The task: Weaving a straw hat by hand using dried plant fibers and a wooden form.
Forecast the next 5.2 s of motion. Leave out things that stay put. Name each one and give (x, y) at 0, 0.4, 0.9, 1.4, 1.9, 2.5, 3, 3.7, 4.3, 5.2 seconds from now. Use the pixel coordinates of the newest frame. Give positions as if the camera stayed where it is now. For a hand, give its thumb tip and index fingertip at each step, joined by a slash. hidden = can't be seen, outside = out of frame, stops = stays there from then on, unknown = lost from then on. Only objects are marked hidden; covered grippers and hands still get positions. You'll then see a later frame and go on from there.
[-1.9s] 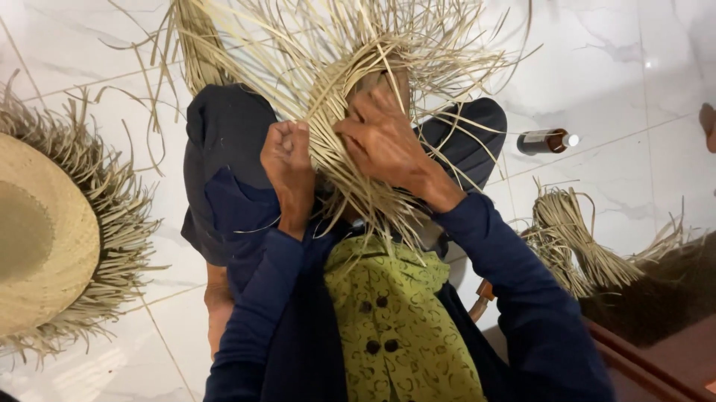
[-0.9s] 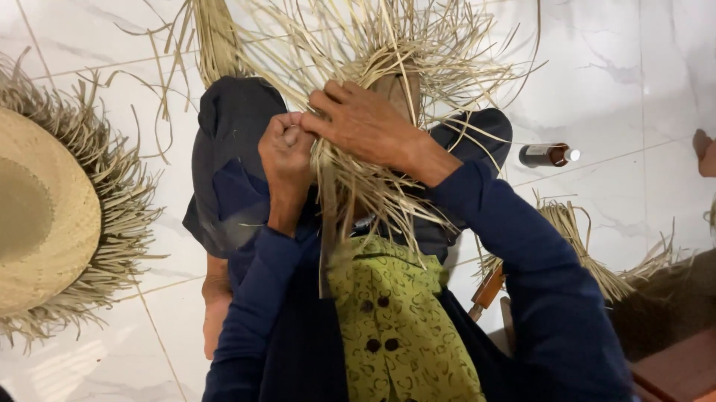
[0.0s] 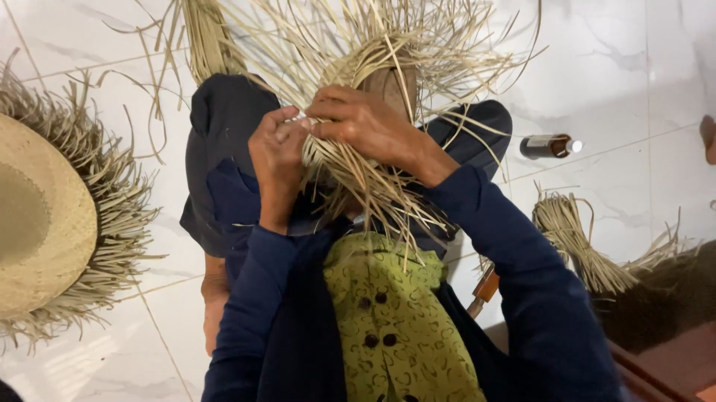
partly woven straw hat on wooden form: (358, 109) (361, 111) (364, 112) (368, 113) (372, 114) (375, 116) (374, 114) stops
left hand: (309, 121)/(302, 111) (310, 130)/(315, 122) (317, 123)/(312, 131) (317, 115)/(312, 130) (323, 116)/(316, 107) (316, 106)/(325, 118) (328, 114)/(326, 102) (332, 109)/(325, 105) (331, 97)/(331, 108) (420, 173)/(418, 154)
right hand: (315, 129)/(318, 132) (313, 118)/(327, 121) (314, 111)/(325, 107) (312, 94)/(323, 87) (325, 95)/(321, 106) (335, 123)/(321, 103) (324, 97)/(319, 70) (334, 71)/(341, 68) (337, 120)/(345, 124) (425, 179)/(442, 189)

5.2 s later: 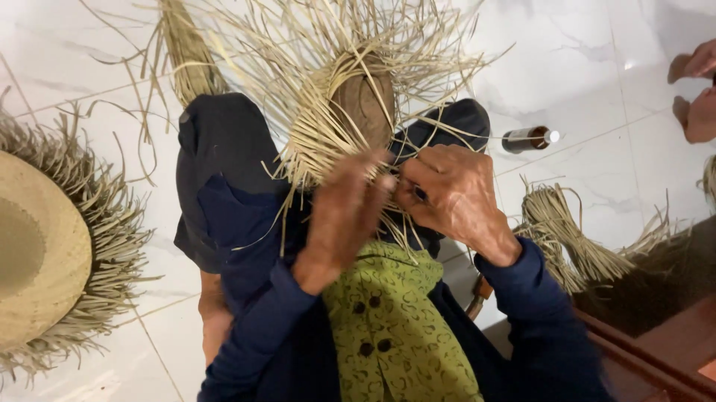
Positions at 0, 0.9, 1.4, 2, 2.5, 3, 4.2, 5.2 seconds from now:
left hand: (392, 174)/(390, 155) (336, 151)/(313, 121) (224, 172)/(230, 171) (289, 131)/(283, 121) (209, 180)/(210, 174) (292, 138)/(276, 128) (271, 139)/(276, 128) (288, 130)/(287, 130)
right hand: (401, 179)/(418, 187) (345, 121)/(315, 99) (303, 128)/(311, 128) (311, 116)/(311, 117) (311, 110)/(319, 115) (307, 119)/(310, 122) (285, 134)/(305, 132) (274, 105)/(279, 106)

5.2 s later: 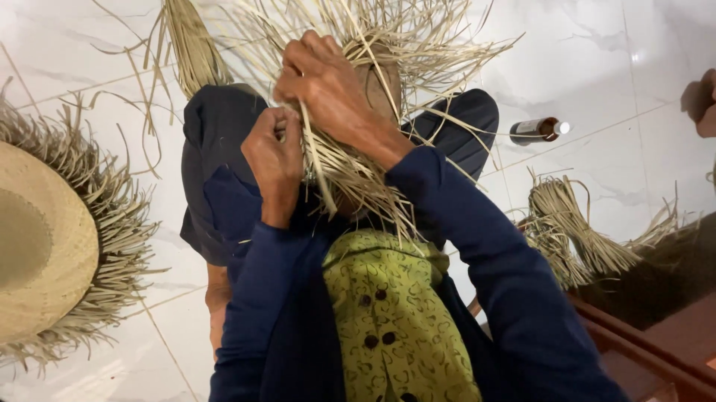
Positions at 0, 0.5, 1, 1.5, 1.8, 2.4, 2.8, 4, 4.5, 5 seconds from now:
partly woven straw hat on wooden form: (351, 107) (351, 110) (347, 106) (333, 109) (340, 109) (351, 108) (347, 113) (368, 108) (370, 111) (371, 114)
left hand: (296, 118)/(295, 118) (288, 105)/(290, 126) (285, 105)/(282, 125) (308, 127)/(274, 108) (366, 158)/(372, 156) (326, 175)/(366, 177) (119, 139)/(116, 141) (338, 91)/(308, 95) (342, 103)/(331, 121) (345, 106)/(332, 119)
right hand: (281, 92)/(287, 93) (312, 128)/(318, 123) (383, 175)/(383, 175) (387, 176)/(378, 170) (373, 155)/(380, 155) (315, 239)/(316, 224) (337, 121)/(331, 75) (334, 173)/(324, 159) (364, 90)/(371, 86) unknown

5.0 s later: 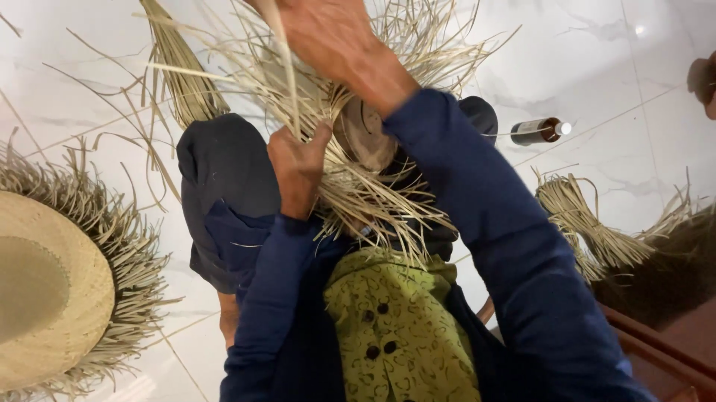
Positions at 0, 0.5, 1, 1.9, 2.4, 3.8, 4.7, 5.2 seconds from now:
partly woven straw hat on wooden form: (349, 132) (349, 133) (354, 131) (339, 135) (319, 135) (325, 137) (331, 138) (331, 138)
left hand: (325, 125)/(315, 138) (321, 128)/(316, 137) (315, 122)/(288, 136) (290, 164)/(286, 158) (273, 161)/(274, 154) (282, 156)/(275, 153) (282, 153)/(287, 155) (285, 153)/(288, 148)

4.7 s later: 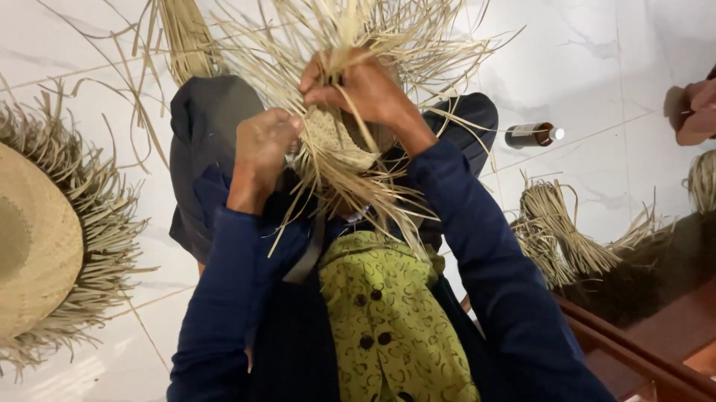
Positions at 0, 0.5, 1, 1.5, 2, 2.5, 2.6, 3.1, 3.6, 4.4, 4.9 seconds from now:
left hand: (295, 125)/(299, 128) (300, 125)/(304, 120) (300, 114)/(298, 132) (305, 131)/(301, 123) (302, 118)/(294, 127) (294, 113)/(287, 120) (302, 113)/(296, 110) (308, 108)/(304, 106) (310, 115)/(309, 120) (306, 120)/(308, 120) (298, 115)/(294, 111)
right hand: (302, 100)/(308, 91) (282, 107)/(280, 73) (313, 125)/(312, 127) (303, 109)/(309, 99) (319, 108)/(319, 114) (309, 109)/(315, 108) (318, 112)/(313, 115) (315, 81)/(319, 81) (322, 114)/(313, 116) (307, 97)/(314, 96) (301, 118)/(304, 105)

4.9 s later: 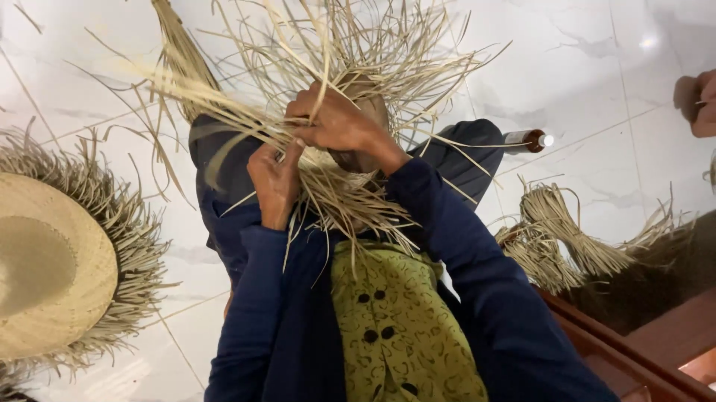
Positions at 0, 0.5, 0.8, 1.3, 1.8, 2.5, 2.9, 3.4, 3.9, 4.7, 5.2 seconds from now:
partly woven straw hat on wooden form: (342, 134) (345, 139) (350, 137) (356, 138) (359, 139) (363, 136) (359, 139) (357, 137) (362, 140) stops
left hand: (293, 136)/(291, 132) (296, 134)/(299, 148) (309, 140)/(306, 153) (316, 146)/(315, 148) (315, 144)/(317, 150) (320, 145)/(316, 156) (313, 143)/(310, 138) (315, 142)/(309, 147) (317, 150)/(318, 140) (315, 141)/(312, 142) (324, 140)/(315, 145)
right hand: (297, 138)/(299, 126) (302, 132)/(309, 127) (330, 175)/(310, 158) (308, 134)/(321, 122) (317, 146)/(320, 131) (319, 145)/(323, 146) (315, 139)/(307, 131) (317, 132)/(318, 128) (319, 103)/(315, 114) (333, 117)/(330, 129) (321, 106)/(311, 102)

